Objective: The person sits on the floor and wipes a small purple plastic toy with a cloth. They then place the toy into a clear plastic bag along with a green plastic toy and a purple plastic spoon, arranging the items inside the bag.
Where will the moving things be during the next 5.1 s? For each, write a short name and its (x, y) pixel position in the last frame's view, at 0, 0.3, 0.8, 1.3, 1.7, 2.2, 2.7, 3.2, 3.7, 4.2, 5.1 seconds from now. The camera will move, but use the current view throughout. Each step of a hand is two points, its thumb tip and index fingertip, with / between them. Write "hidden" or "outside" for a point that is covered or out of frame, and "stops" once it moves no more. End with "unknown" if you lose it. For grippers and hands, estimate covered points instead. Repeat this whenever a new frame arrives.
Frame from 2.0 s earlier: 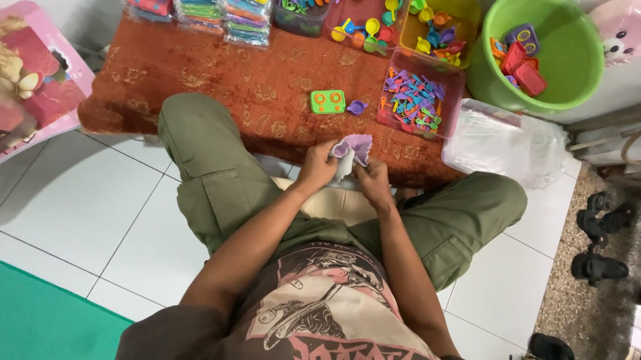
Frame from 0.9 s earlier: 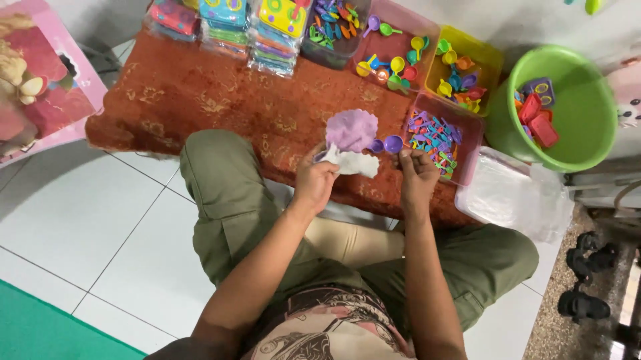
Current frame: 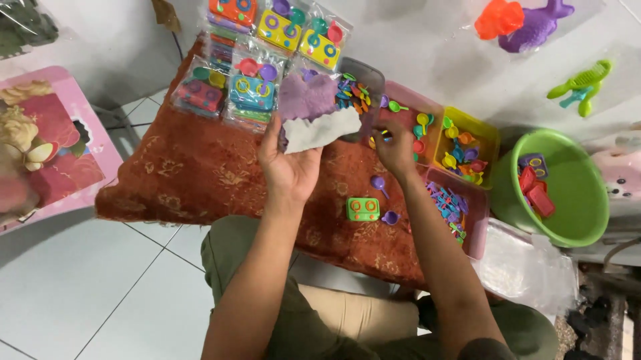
purple and white cloth: (314, 110) (298, 110) (291, 107) (298, 112) (327, 131) (396, 211) (405, 228) (419, 238) (420, 238) (428, 239) (416, 254)
small green toy pieces: hidden hidden hidden hidden (366, 112) (409, 213) (423, 231) (425, 232) (428, 233) (431, 234) (422, 250)
left hand: (277, 109)/(287, 96) (281, 119)/(285, 108) (282, 112)/(279, 97) (278, 110)/(282, 96) (328, 118)/(327, 125) (408, 196)/(405, 201) (409, 212)/(410, 219) (434, 225)/(427, 233) (435, 227)/(428, 233) (445, 225)/(435, 240) (446, 230)/(439, 240)
right hand: (373, 130)/(374, 123) (350, 111)/(343, 104) (335, 121)/(331, 113) (335, 118)/(337, 112) (358, 117)/(366, 111) (412, 219)/(409, 218) (426, 240)/(424, 236) (417, 246)/(416, 243) (422, 249)/(418, 243) (434, 241)/(431, 236) (420, 250)/(425, 245)

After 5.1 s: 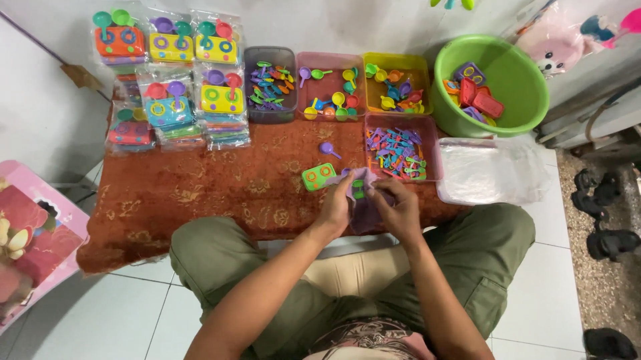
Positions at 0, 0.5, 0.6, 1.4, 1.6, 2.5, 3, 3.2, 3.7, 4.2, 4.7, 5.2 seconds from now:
purple and white cloth: (361, 196) (358, 190) (356, 185) (356, 189) (355, 185) (350, 192) (349, 202) (349, 205) (350, 207) (353, 207) (356, 210) (358, 210)
small green toy pieces: (359, 189) (355, 204) (355, 202) (357, 188) (353, 185) (351, 192) (351, 203) (351, 207) (353, 211) (355, 216) (357, 214) (359, 212)
left hand: (368, 163)/(373, 175) (370, 163)/(374, 172) (364, 166)/(368, 170) (356, 171)/(369, 168) (354, 169)/(366, 166) (357, 181)/(363, 171) (340, 194)/(357, 178) (337, 195)/(366, 198) (338, 193)/(358, 181) (341, 187)/(363, 180) (356, 186)/(361, 180) (356, 183)/(358, 183)
right hand: (368, 192)/(370, 186) (367, 188)/(363, 184) (357, 191)/(351, 187) (363, 194)/(359, 189) (362, 196)/(358, 190) (365, 205)/(357, 202) (366, 214)/(361, 211) (364, 215)/(359, 210) (364, 209)/(359, 205) (361, 212)/(357, 209) (356, 213)/(354, 211) (356, 211)/(355, 209)

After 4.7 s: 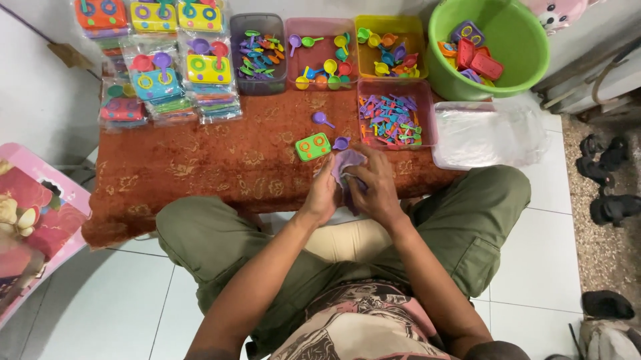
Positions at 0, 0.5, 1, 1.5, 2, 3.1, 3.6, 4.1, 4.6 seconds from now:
purple and white cloth: (346, 171) (348, 172) (354, 176) (349, 165) (347, 161) (274, 131) (269, 132) (273, 136) (271, 131)
small green toy pieces: (347, 175) (349, 173) (351, 171) (348, 166) (344, 164) (342, 157) (333, 155) stops
left hand: (341, 143)/(350, 141) (342, 142)/(348, 145) (343, 144)/(352, 143) (338, 158)/(348, 155) (335, 162)/(349, 162) (267, 127)/(274, 124) (255, 129)/(266, 127) (263, 139)/(275, 135) (257, 124)/(271, 131)
right hand: (347, 176)/(345, 173) (347, 173)/(345, 172) (363, 162)/(361, 160) (351, 168)/(350, 165) (346, 171)/(344, 166) (344, 155)/(344, 148) (276, 71)/(270, 66) (263, 74)/(260, 73) (275, 58)/(275, 52)

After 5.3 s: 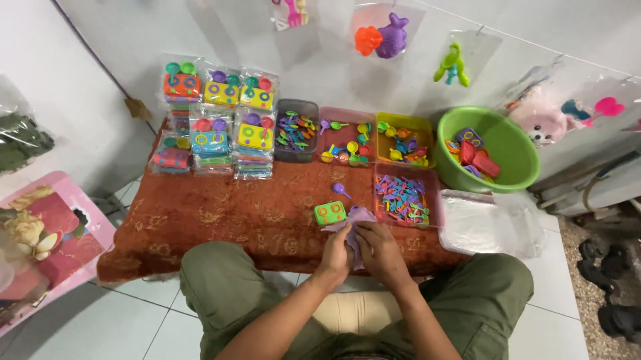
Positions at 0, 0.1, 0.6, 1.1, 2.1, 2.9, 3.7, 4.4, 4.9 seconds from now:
left hand: (353, 221)/(357, 226) (351, 220)/(355, 228) (352, 230)/(354, 240) (348, 228)/(350, 237) (357, 230)/(364, 228) (360, 226)/(357, 226) (361, 224)/(363, 222) stops
right hand: (359, 236)/(354, 229) (366, 241)/(356, 231) (363, 252)/(355, 246) (366, 242)/(358, 240) (377, 242)/(369, 242) (370, 246)/(362, 247) (373, 246)/(365, 245) (379, 240)/(370, 239) (373, 243)/(366, 241)

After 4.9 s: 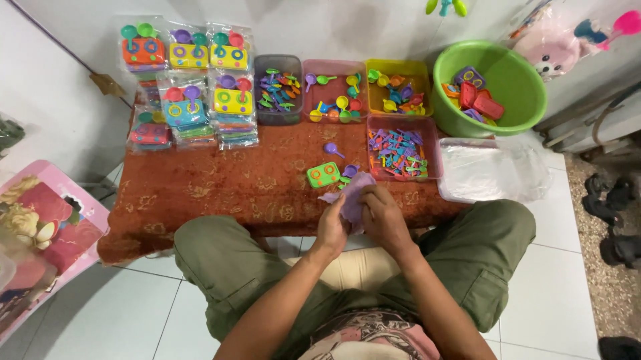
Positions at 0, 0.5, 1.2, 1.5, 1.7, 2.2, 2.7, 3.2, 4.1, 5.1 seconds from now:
purple and white cloth: (354, 198) (307, 183) (334, 190) (334, 189) (336, 191) (335, 192) (332, 189) (353, 214) (362, 234) (367, 240)
bunch of purple toy utensils: hidden hidden hidden hidden hidden (398, 129) (353, 188) (356, 213) (366, 243) (358, 249)
left hand: (350, 187)/(355, 183) (300, 191)/(300, 187) (322, 184)/(327, 180) (323, 182)/(329, 180) (324, 182)/(330, 182) (329, 182)/(333, 188) (344, 190)/(336, 179) (351, 208)/(344, 201) (337, 219)/(354, 219) (361, 231)/(359, 226)
right hand: (367, 204)/(359, 202) (356, 192)/(353, 191) (394, 152)/(396, 148) (396, 151)/(399, 151) (389, 154)/(387, 151) (404, 139)/(402, 138) (356, 203)/(360, 196) (370, 213)/(364, 209) (374, 228)/(376, 226) (369, 231)/(374, 235)

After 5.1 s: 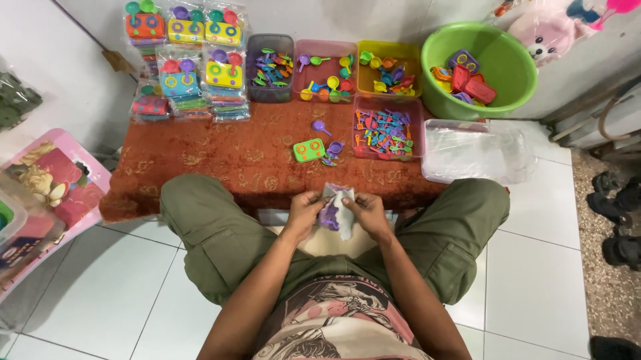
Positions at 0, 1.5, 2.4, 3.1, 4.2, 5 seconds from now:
purple and white cloth: (339, 208) (339, 199) (339, 200) (340, 200) (340, 190) (341, 192)

